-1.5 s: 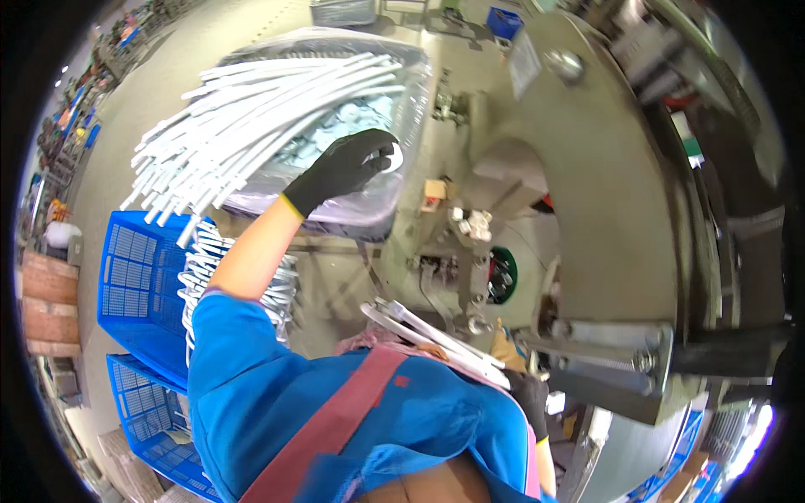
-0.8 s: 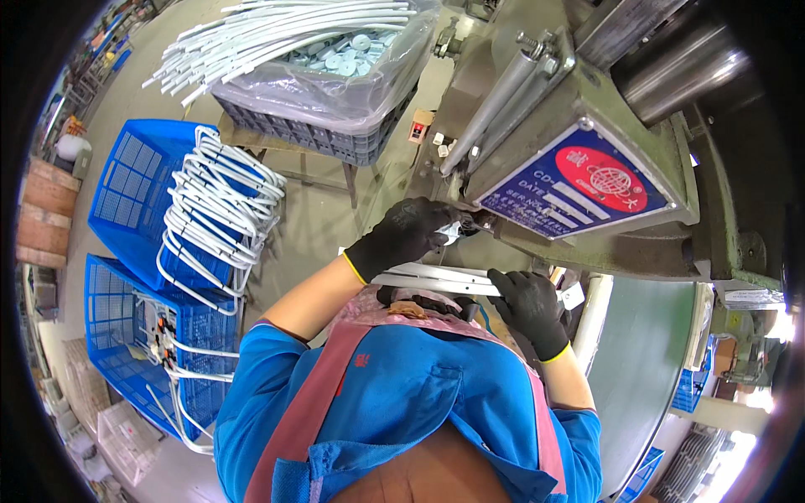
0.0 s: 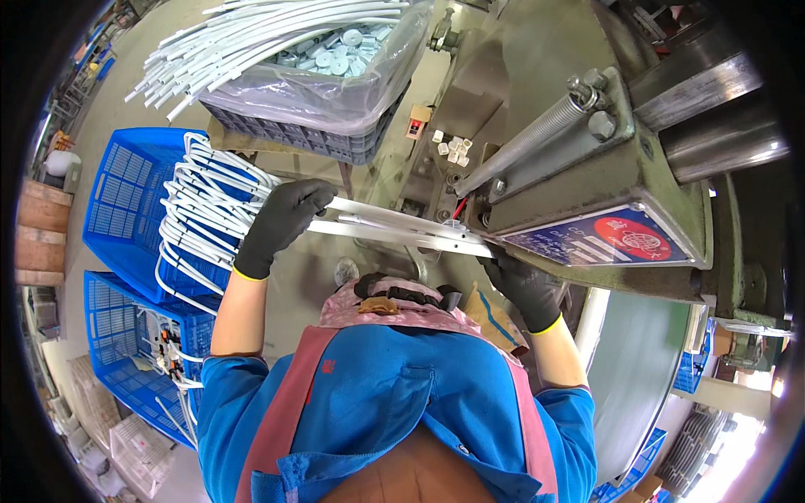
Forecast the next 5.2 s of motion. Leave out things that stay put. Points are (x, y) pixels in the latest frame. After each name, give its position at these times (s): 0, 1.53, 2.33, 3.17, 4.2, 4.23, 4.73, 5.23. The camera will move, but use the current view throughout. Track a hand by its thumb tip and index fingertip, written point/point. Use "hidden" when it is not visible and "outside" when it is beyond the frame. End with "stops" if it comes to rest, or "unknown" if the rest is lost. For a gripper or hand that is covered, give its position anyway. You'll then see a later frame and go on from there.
white folding tube frame: (409, 230) (409, 235) (412, 229) (418, 234) (415, 223) (415, 222) (418, 235) (473, 300)
white round plastic cap: hidden hidden hidden (449, 228) (458, 234) (458, 234) (472, 258) (509, 341)
left hand: (326, 196)/(331, 193) (333, 197)/(332, 189) (441, 334)/(435, 315) (441, 249)/(451, 214) (353, 152)/(356, 161) (354, 152)/(356, 163) (347, 154)/(355, 154) (450, 220)/(452, 220)
right hand: (485, 258)/(487, 235) (518, 213)/(492, 210) (466, 249)/(477, 222) (461, 249)/(473, 218) (474, 255)/(491, 242) (474, 255)/(491, 242) (481, 283)/(498, 268) (496, 354)/(509, 341)

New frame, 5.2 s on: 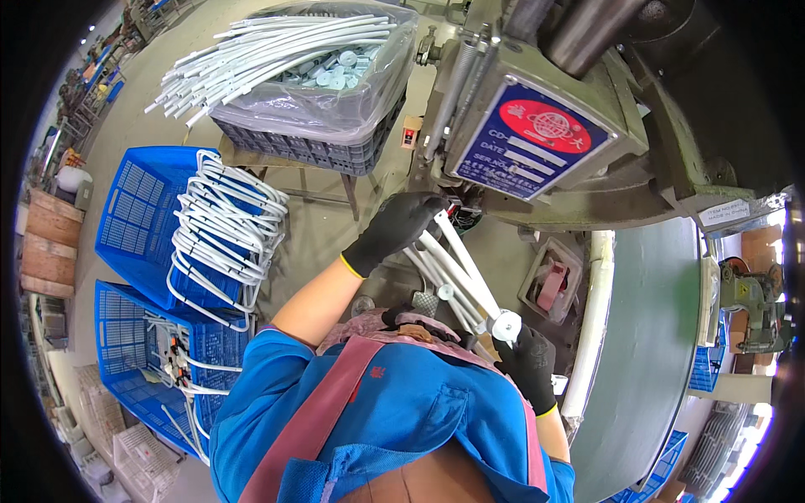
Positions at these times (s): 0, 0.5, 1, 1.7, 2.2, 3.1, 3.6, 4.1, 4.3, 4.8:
white folding tube frame: (468, 287) (472, 283) (464, 292) (458, 290) (466, 284) (498, 288) (497, 284) (495, 288) (495, 289) (493, 297)
white round plastic cap: (507, 326) (516, 322) (501, 329) (506, 336) (506, 324) (508, 294) (509, 280) (511, 289) (509, 290) (507, 298)
long curved white tube: hidden hidden hidden (286, 65) (264, 87) (476, 299) (542, 249) (489, 265) (487, 264) (491, 256)
left hand: (440, 208)/(443, 210) (448, 204)/(443, 211) (439, 219)/(439, 222) (259, 91)/(258, 84) (185, 129)/(190, 115) (331, 333)/(333, 316) (438, 250)/(442, 235) (359, 263)/(370, 242) (356, 256)/(368, 236) (368, 224)/(374, 217)
right hand: (497, 342)/(509, 329) (508, 342)/(515, 327) (493, 347)/(503, 334) (495, 340)/(506, 333) (498, 333)/(510, 321) (550, 274)/(530, 277) (587, 309)/(593, 306) (589, 284)/(585, 279) (589, 288)/(584, 278) (591, 295)/(586, 295)

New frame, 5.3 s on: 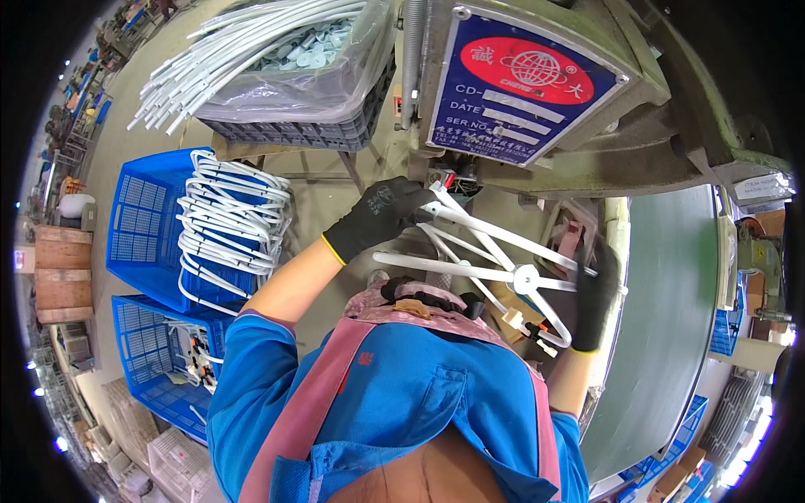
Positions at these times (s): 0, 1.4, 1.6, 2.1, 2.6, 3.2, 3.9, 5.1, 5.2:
white folding tube frame: (503, 274) (481, 258) (483, 259) (489, 251) (491, 281) (728, 281) hidden hidden hidden
long curved white tube: (509, 236) (495, 238) (495, 237) (504, 234) (484, 276) hidden hidden hidden hidden
white U-shaped tube with clamp: hidden hidden hidden hidden hidden hidden (240, 361) (188, 373) (183, 377)
white U-shaped tube with end brackets: hidden hidden hidden hidden hidden hidden (207, 300) (201, 286) (204, 284)
left hand: (425, 219)/(434, 197) (409, 173)/(427, 152) (410, 176)/(429, 155) (409, 172)/(429, 147) (357, 305)/(375, 282) (526, 314)/(541, 289) (276, 362)/(279, 363) (202, 376)/(205, 371) (194, 390)/(194, 385)
right hand: (578, 249)/(595, 238) (523, 300)/(535, 268) (523, 297)/(535, 268) (525, 295)/(540, 264) (497, 280)/(489, 266) (703, 285)/(728, 265) (396, 303)/(399, 284) (212, 293)/(221, 290) (207, 286)/(219, 292)

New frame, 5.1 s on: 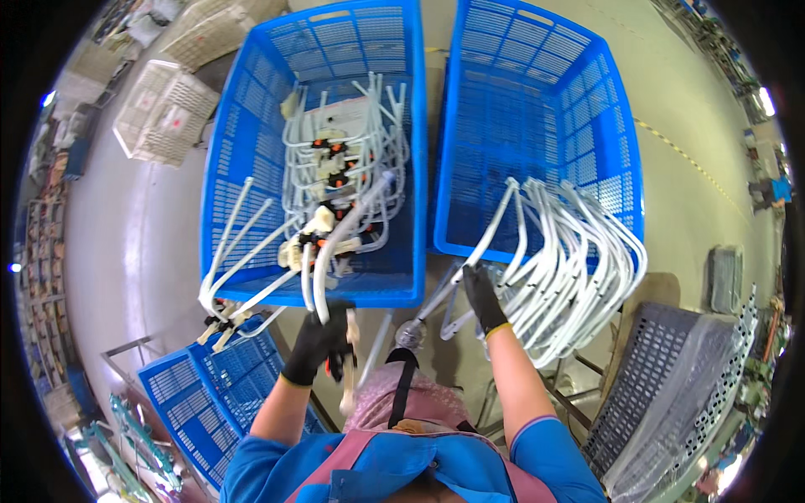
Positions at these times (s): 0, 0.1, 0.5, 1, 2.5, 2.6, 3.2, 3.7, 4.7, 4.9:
white U-shaped tube with clamp: (330, 258) (328, 286) (346, 318) (371, 426) outside outside outside outside outside outside
white U-shaped tube with end brackets: (478, 251) (479, 252) (500, 284) (489, 484) outside outside outside outside outside outside
white round plastic disc: hidden hidden hidden hidden hidden hidden (660, 457) (643, 502) outside outside
left hand: (342, 318)/(347, 305) (321, 350)/(325, 326) (339, 380)/(338, 385) (340, 465)/(342, 457) (654, 475)/(654, 474) (659, 448)/(657, 451) (654, 459)/(655, 455) (642, 502)/(645, 496) outside outside
right hand: (464, 268)/(465, 274) (471, 247)/(459, 259) (500, 318)/(483, 328) outside outside outside outside outside outside outside

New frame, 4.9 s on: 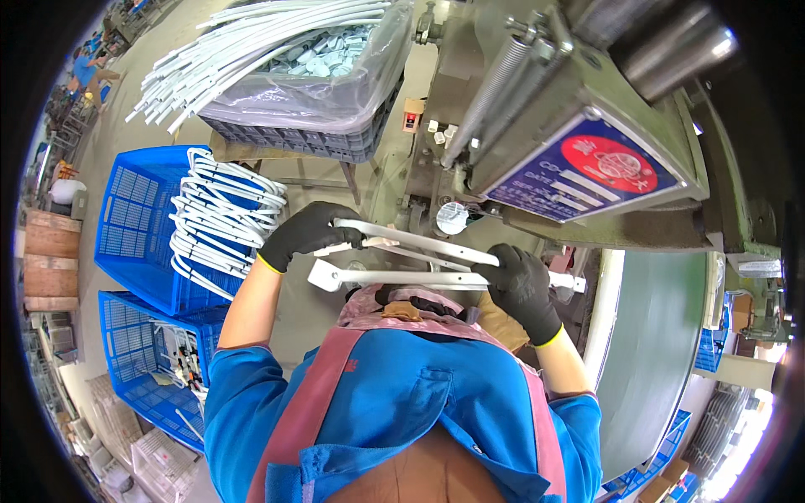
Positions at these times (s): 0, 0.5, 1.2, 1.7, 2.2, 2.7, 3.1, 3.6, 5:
white U-shaped tube with clamp: (434, 245) (426, 203) (428, 211) (433, 212) (422, 211) (430, 214) stops
white U-shaped tube with end brackets: (413, 278) (406, 238) (410, 241) (417, 235) (424, 196) (445, 192) (452, 197) (443, 198) (439, 204)
left hand: (355, 239)/(357, 226) (356, 190)/(359, 183) (358, 194)/(361, 188) (357, 198)/(361, 185) (354, 201)/(357, 192) (354, 202)/(356, 191) (348, 214)/(346, 190) (421, 320)/(439, 298) (421, 229)/(423, 178)
right hand: (492, 277)/(478, 269) (493, 251)/(481, 237) (480, 254)/(468, 242) (483, 272)/(489, 251) (489, 238)/(491, 222) (486, 267)/(489, 231) (469, 279)/(479, 242) (471, 272)/(476, 234) (497, 276)/(507, 273)

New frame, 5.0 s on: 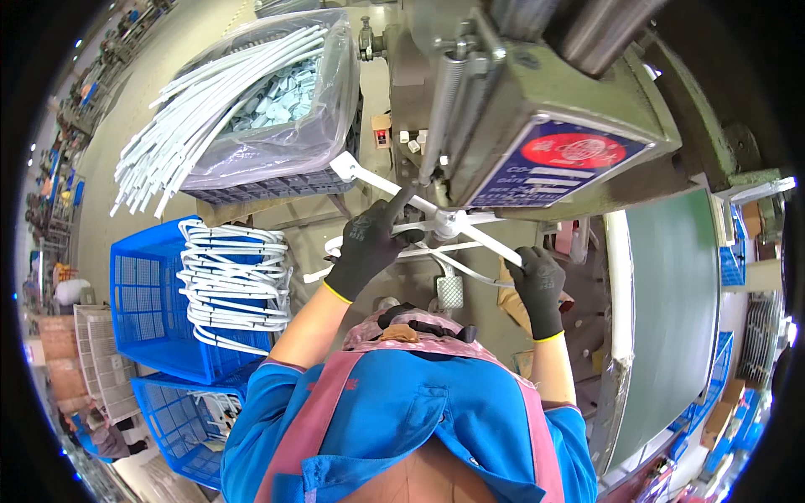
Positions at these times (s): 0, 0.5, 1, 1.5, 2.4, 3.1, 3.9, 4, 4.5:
white U-shaped tube with clamp: (428, 226) (442, 220) (448, 212) (400, 265) (368, 282) (369, 279) (351, 266) (336, 269) (352, 266)
white U-shaped tube with end brackets: (431, 211) (443, 209) (449, 202) (383, 276) (352, 292) (370, 281) (351, 265) (341, 266) (346, 279)
white round plastic cap: (445, 223) (457, 218) (463, 211) (382, 275) (346, 293) (368, 281) (351, 265) (341, 265) (327, 272)
long curved white tube: hidden hidden hidden hidden hidden hidden (213, 106) (173, 95) (233, 208)
left hand: (421, 240)/(409, 191) (421, 233)/(417, 183) (418, 227)/(416, 175) (360, 296)/(337, 272) (328, 319)/(302, 296) (281, 256)/(283, 232) (173, 167)/(170, 157) (177, 181)/(179, 171) (285, 226)/(284, 195)
right hand: (507, 262)/(516, 257) (511, 261)/(522, 262) (520, 254)/(532, 248) (510, 214)/(503, 217) (464, 210)/(458, 221) (477, 222)/(469, 218) (467, 243)/(464, 233) (435, 245)/(431, 230) (386, 259)/(375, 252)

